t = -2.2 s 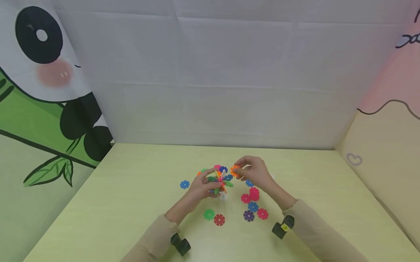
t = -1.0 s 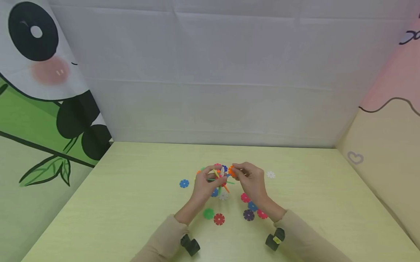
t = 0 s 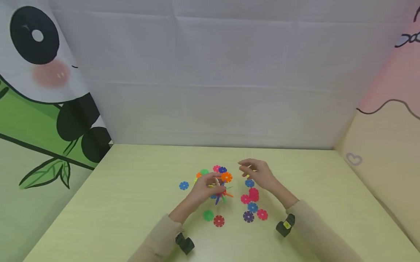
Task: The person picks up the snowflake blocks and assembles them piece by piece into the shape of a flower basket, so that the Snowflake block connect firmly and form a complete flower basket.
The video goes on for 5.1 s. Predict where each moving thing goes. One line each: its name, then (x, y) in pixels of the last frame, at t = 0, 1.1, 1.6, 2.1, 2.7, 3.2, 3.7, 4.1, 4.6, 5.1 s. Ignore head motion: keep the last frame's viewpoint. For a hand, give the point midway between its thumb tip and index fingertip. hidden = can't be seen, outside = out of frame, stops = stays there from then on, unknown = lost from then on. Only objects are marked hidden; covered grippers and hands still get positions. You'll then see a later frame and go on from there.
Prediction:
multicolored snowflake block assembly: (220, 191) (220, 188) (221, 187) (223, 186) (215, 185) (215, 185) (219, 183) (219, 183) (222, 184) (226, 187)
orange snowflake block: (226, 178) (222, 173) (223, 173) (223, 172) (212, 173) (212, 173) (213, 169) (214, 170) (218, 172) (217, 179)
dark blue snowflake block: hidden (241, 176) (233, 180) (232, 175) (223, 173) (223, 173) (225, 169) (225, 169) (228, 173) (225, 174)
light blue snowflake block: (249, 183) (249, 183) (249, 183) (249, 183) (249, 183) (251, 182) (234, 174) (234, 176) stops
right hand: (234, 168) (235, 173) (226, 178) (228, 175) (246, 179) (244, 180) (229, 173) stops

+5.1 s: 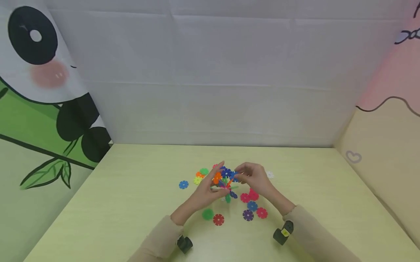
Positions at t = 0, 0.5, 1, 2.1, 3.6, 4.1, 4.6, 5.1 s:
multicolored snowflake block assembly: (226, 186) (219, 185) (218, 184) (221, 179) (221, 176) (222, 177) (223, 177) (227, 187)
orange snowflake block: (217, 178) (208, 178) (208, 177) (211, 175) (209, 175) (210, 178) (212, 178) (220, 199)
dark blue snowflake block: (225, 172) (218, 172) (218, 171) (219, 167) (216, 166) (216, 169) (218, 168) (216, 185)
light blue snowflake block: (234, 176) (226, 175) (226, 174) (229, 168) (225, 164) (227, 167) (227, 166) (222, 176)
pink snowflake block: (253, 196) (253, 196) (255, 189) (237, 175) (234, 170) (235, 172) (235, 171) (231, 174)
left hand: (221, 175) (215, 175) (214, 173) (217, 169) (215, 166) (217, 168) (219, 168) (222, 176)
right hand: (229, 174) (244, 186) (245, 188) (229, 173) stops

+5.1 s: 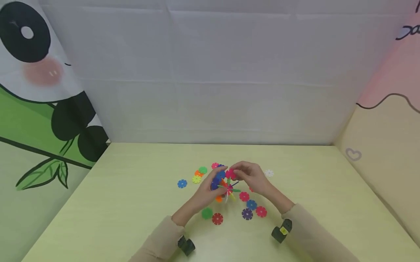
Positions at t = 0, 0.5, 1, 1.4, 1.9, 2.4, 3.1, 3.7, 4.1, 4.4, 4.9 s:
multicolored snowflake block assembly: (226, 186) (219, 186) (221, 184) (225, 183) (224, 184) (222, 183) (222, 184) (226, 191) (217, 193) stops
orange snowflake block: (219, 199) (212, 199) (214, 197) (218, 196) (217, 198) (215, 198) (217, 201) (227, 208) (221, 208) (220, 206) (224, 206)
dark blue snowflake block: (215, 184) (207, 184) (208, 182) (212, 181) (212, 184) (210, 183) (211, 185) (218, 202) (210, 203) (209, 201) (213, 201)
pink snowflake block: (230, 173) (223, 174) (224, 171) (228, 170) (227, 172) (224, 170) (225, 174) (221, 179) (211, 180) stops
pink snowflake block: hidden (253, 187) (252, 182) (241, 174) (238, 177) (234, 174) (232, 178) (229, 177) (221, 177) stops
left hand: (221, 176) (213, 177) (214, 175) (218, 174) (219, 174) (218, 173) (219, 176) (221, 176) (215, 178) stops
right hand: (227, 170) (245, 187) (245, 180) (236, 172) (230, 175) (227, 174) (226, 177) (227, 175) (239, 191) (243, 205) (244, 198)

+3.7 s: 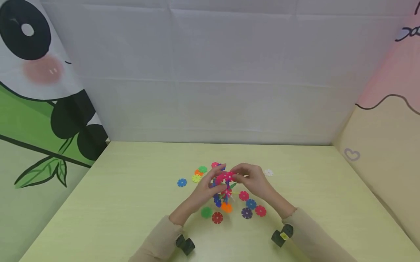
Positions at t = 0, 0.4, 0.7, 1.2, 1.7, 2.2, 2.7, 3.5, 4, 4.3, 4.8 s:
multicolored snowflake block assembly: (225, 191) (217, 192) (216, 190) (219, 190) (222, 190) (221, 190) (223, 191) (222, 191) (221, 193) (223, 195) (212, 193)
dark blue snowflake block: (218, 202) (209, 202) (208, 201) (212, 200) (214, 200) (213, 201) (217, 203) (216, 206) (214, 207) (224, 212) (212, 209)
light blue snowflake block: hidden hidden hidden hidden hidden hidden hidden hidden hidden (214, 205) (202, 204)
pink snowflake block: (220, 178) (210, 180) (208, 179) (211, 178) (214, 178) (213, 177) (217, 179) (213, 182) (211, 183) hidden hidden
pink snowflake block: (229, 176) (220, 177) (218, 175) (221, 175) (223, 175) (223, 174) (225, 176) (222, 177) (221, 178) (217, 181) (203, 182)
light blue snowflake block: (251, 204) (251, 204) (250, 203) (251, 198) (237, 175) (233, 178) (232, 178) (229, 178) (228, 180) (225, 178) (213, 179)
left hand: (220, 175) (214, 177) (212, 176) (215, 176) (217, 175) (217, 175) (219, 175) (219, 179) (218, 179) (218, 180) (207, 181)
right hand: (226, 174) (238, 190) (243, 205) (243, 198) (231, 174) (227, 177) (226, 175) (224, 178) (224, 178) (223, 177) (235, 192)

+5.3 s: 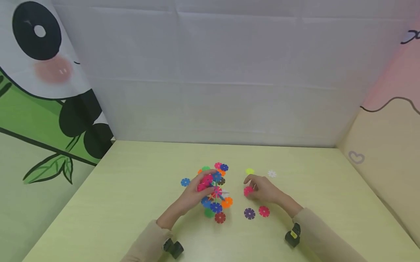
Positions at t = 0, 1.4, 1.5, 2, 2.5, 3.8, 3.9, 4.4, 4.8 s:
multicolored snowflake block assembly: (216, 192) (219, 193) (220, 194) (217, 187) (218, 186) (198, 193) (199, 192) (217, 195) (220, 195)
orange snowflake block: (227, 203) (232, 203) (232, 203) (230, 195) (232, 189) (211, 193) (213, 191) (232, 195) (235, 195)
dark blue snowflake block: (217, 207) (221, 210) (221, 210) (220, 203) (225, 199) (207, 204) (209, 203) (227, 207) (230, 207)
light blue snowflake block: (206, 202) (212, 206) (213, 207) (211, 201) (215, 200) (197, 208) (199, 207) (216, 210) (219, 210)
pink snowflake block: hidden hidden hidden hidden (209, 196) (188, 203) (189, 203) (206, 204) (209, 204)
pink snowflake block: (207, 180) (210, 182) (211, 182) (206, 178) (206, 181) (183, 190) (185, 190) (202, 190) (206, 190)
light blue snowflake block: (217, 177) (219, 178) (219, 178) (214, 172) (212, 173) (188, 181) (189, 181) (208, 181) (211, 182)
pink snowflake block: (248, 191) (229, 181) (229, 181) (225, 174) (223, 170) (198, 178) (199, 178) (218, 179) (222, 179)
white snowflake block: (225, 194) hidden hidden hidden hidden (224, 195) (227, 193) (230, 182) (232, 182)
left hand: (211, 179) (216, 178) (216, 179) (211, 173) (209, 174) (192, 182) (193, 182) (210, 182) (214, 182)
right hand: (239, 191) (221, 180) (221, 180) (223, 178) (224, 183) (217, 196) (219, 192) (224, 179) (225, 181)

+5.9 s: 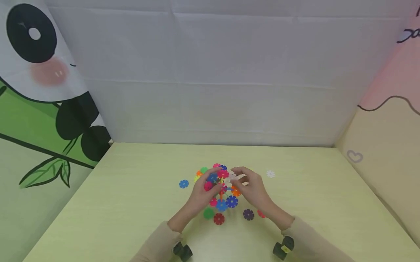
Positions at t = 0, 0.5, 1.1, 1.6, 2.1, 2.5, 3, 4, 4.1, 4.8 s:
orange snowflake block: (236, 191) (240, 188) (240, 193) (241, 193) (241, 192) (244, 192) (241, 193) (230, 199) (231, 198) (236, 197)
pink snowflake block: (223, 174) (227, 170) (229, 184) (229, 191) (228, 199) (229, 203) (225, 207) (214, 209) (214, 209) (216, 206)
white snowflake block: (231, 177) (237, 174) (235, 181) (236, 185) (236, 194) (238, 201) (233, 203) (224, 208) (225, 207) (228, 206)
white snowflake block: (270, 174) (270, 174) (270, 174) (270, 174) (270, 174) (270, 174) (270, 174) (271, 175) (271, 175) (232, 173)
left hand: (217, 175) (215, 177) (218, 182) (217, 181) (218, 185) (219, 186) (218, 184) (211, 186) (211, 185) (214, 181)
right hand: (224, 177) (229, 179) (225, 180) (224, 186) (224, 186) (228, 185) (225, 190) (265, 174) (265, 175) (229, 170)

